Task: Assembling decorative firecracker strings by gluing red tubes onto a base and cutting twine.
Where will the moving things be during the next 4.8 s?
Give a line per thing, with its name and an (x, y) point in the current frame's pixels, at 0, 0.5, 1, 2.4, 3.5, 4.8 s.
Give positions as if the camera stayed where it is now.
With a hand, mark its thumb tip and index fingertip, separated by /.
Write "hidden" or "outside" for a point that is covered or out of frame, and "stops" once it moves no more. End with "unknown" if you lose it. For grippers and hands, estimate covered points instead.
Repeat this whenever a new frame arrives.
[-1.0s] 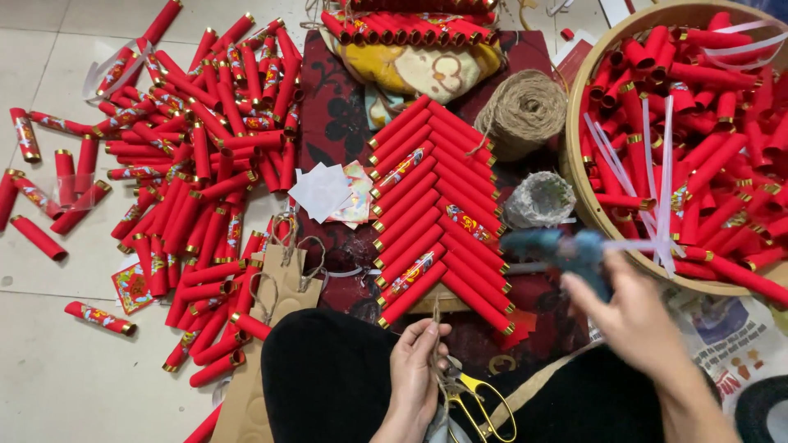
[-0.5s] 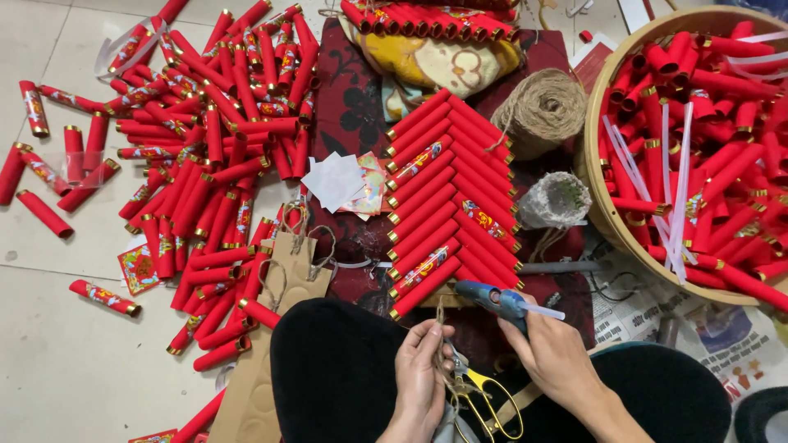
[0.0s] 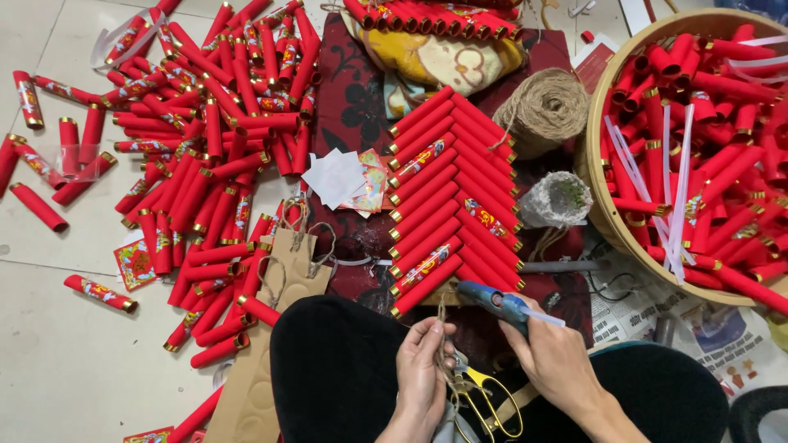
left hand: (439, 324)/(437, 320) (441, 324)/(438, 321) (445, 317)/(439, 315) (459, 309)/(453, 288) (455, 308)/(458, 290) (455, 295)/(459, 266)

